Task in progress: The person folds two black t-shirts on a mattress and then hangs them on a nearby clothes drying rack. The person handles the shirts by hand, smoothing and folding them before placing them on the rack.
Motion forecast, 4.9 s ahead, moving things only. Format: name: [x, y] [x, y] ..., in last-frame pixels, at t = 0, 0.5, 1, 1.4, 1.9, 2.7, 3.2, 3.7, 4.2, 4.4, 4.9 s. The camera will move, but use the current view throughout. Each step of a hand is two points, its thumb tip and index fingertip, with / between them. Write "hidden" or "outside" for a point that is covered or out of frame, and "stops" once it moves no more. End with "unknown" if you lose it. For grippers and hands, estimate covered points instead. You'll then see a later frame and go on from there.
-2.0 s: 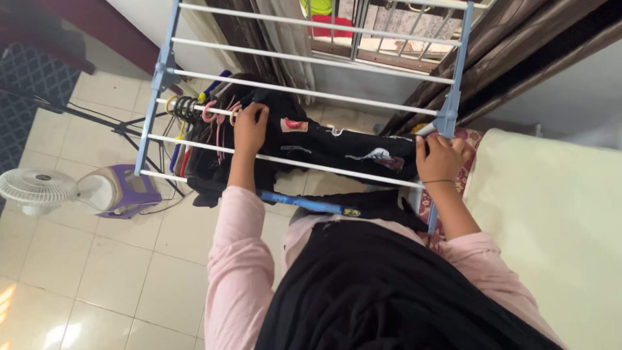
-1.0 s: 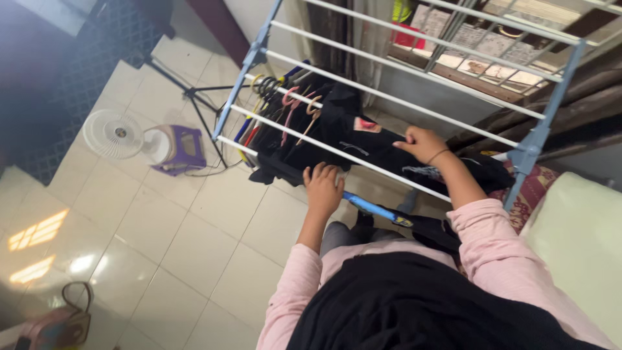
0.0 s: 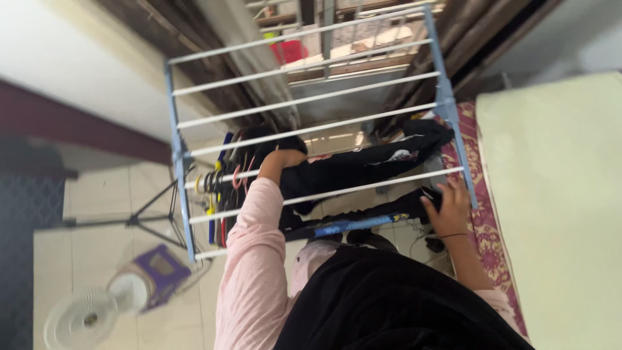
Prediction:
black t-shirt with small red and white graphics: [350, 169] [353, 153] [388, 140] [382, 140] [382, 140] [382, 140] [382, 140] hidden hidden hidden hidden
left hand: [307, 157]/[302, 156] [313, 144]/[305, 141] [341, 144]/[335, 140] [426, 211]/[434, 196] [414, 208]/[416, 202] [382, 182]/[383, 177] [447, 226]/[445, 196] outside [585, 335]/outside [590, 332]/[609, 341] [585, 337]/[600, 340]
right hand: [423, 199]/[440, 185] [428, 198]/[445, 181] [448, 194]/[470, 177] [448, 193]/[469, 179] [460, 192]/[469, 181] outside outside outside outside outside outside

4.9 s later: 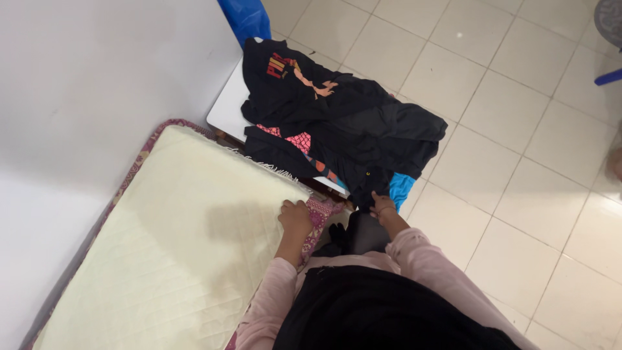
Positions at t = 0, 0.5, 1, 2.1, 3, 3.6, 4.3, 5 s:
black t-shirt with pink print and yellow lettering: [330, 158] [335, 146] [344, 124] [311, 145] [266, 232] [255, 284] [262, 258] [250, 265]
left hand: [305, 217]/[299, 208] [436, 209]/[437, 201] [439, 205]/[441, 214] [325, 184]/[297, 160] [142, 286]/[150, 271] outside [220, 231]/[203, 214] [250, 246]/[240, 223]
right hand: [371, 187]/[372, 191] [401, 133]/[395, 135] [398, 101]/[394, 104] [307, 119]/[295, 114] [351, 301]/[357, 290] [331, 315]/[336, 311] [289, 225]/[289, 215] [276, 245]/[277, 240]

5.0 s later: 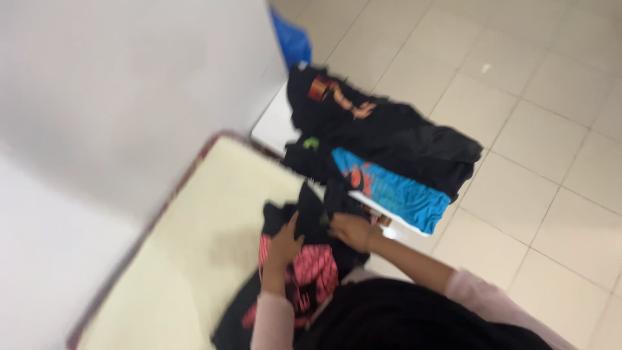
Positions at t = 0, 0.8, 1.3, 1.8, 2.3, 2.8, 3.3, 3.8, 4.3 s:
black t-shirt with pink print and yellow lettering: [296, 262] [353, 285] [375, 283] [417, 278] [293, 280] [276, 243] [272, 244] [276, 273] [293, 262]
left hand: [302, 237]/[293, 214] [304, 232]/[265, 222] unknown
right hand: [330, 234]/[330, 230] [456, 249]/[470, 226] unknown

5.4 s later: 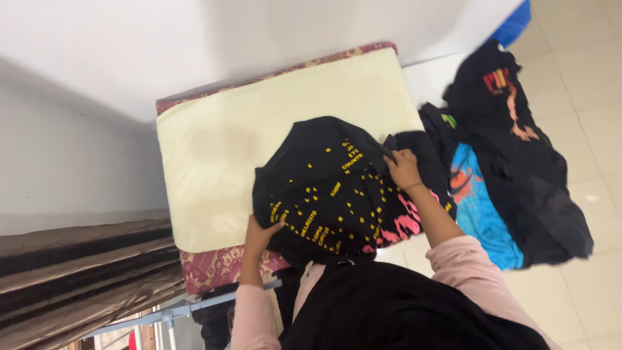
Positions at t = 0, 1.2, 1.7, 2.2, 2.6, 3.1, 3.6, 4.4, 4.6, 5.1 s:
black t-shirt with pink print and yellow lettering: [335, 194] [383, 216] [336, 175] [324, 159] [327, 171] [321, 162] stops
left hand: [283, 222]/[266, 212] [219, 222]/[213, 216] [211, 112]/[173, 101] [246, 136]/[223, 129] [265, 99]/[256, 90] [251, 109]/[238, 96] [224, 184]/[215, 188] [175, 173]/[147, 179] [219, 172]/[188, 173] [263, 201]/[249, 206]
right hand: [386, 158]/[389, 154] [605, 194]/[593, 182] [476, 44]/[490, 35] [378, 100]/[383, 80] [349, 73]/[350, 70] [420, 83]/[430, 91] [477, 67]/[474, 72] [426, 112]/[434, 120] [428, 99]/[427, 113] [468, 120]/[487, 115]

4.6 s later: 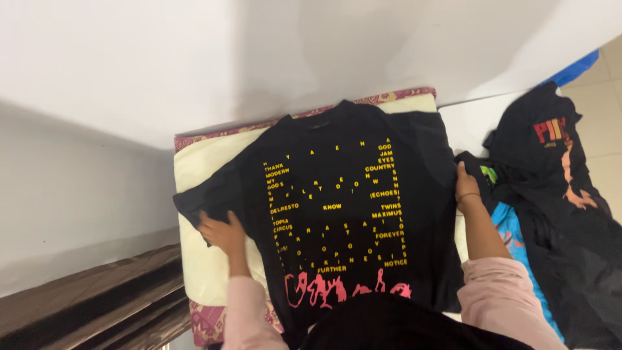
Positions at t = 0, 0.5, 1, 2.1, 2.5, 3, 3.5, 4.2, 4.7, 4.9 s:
black t-shirt with pink print and yellow lettering: [335, 211] [339, 213] [334, 230] [343, 254] [347, 272] [348, 277] [339, 279] [344, 267] [346, 258] [344, 260]
left hand: [232, 213]/[201, 213] [273, 247]/[259, 249] [266, 291]/[258, 293] [270, 333]/[268, 317] [271, 338]/[267, 333] outside/[291, 336] outside [275, 339]/[271, 332] outside outside
right hand: [458, 159]/[455, 172] [501, 188]/[524, 184] [435, 262]/[448, 259] [476, 326]/[481, 327] outside outside outside outside/[518, 335] [526, 349]/[513, 345] [516, 346]/[516, 344]

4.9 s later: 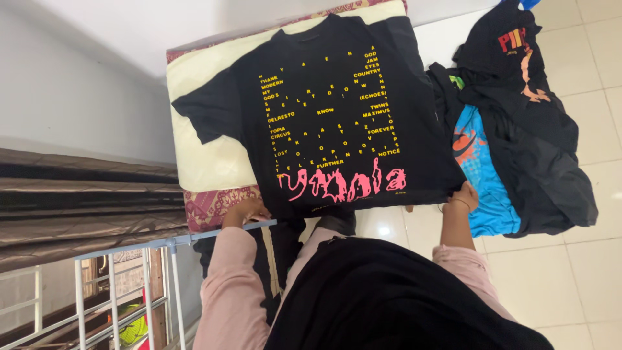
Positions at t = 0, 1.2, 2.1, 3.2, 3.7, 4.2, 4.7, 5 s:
black t-shirt with pink print and yellow lettering: [328, 119] [329, 116] [330, 121] [324, 105] [327, 105] [328, 97] stops
left hand: [269, 211]/[271, 216] [264, 220]/[262, 226] [266, 218]/[262, 227] [233, 118]/[231, 123] [216, 111]/[223, 122] [193, 107]/[194, 110] [201, 127]/[194, 128] [204, 100]/[194, 97]
right hand: [469, 174]/[469, 176] [471, 164]/[474, 164] [432, 174]/[434, 169] [426, 60]/[427, 66] [441, 54]/[436, 68] [454, 29]/[462, 26] [444, 35]/[452, 27] [398, 1]/outside

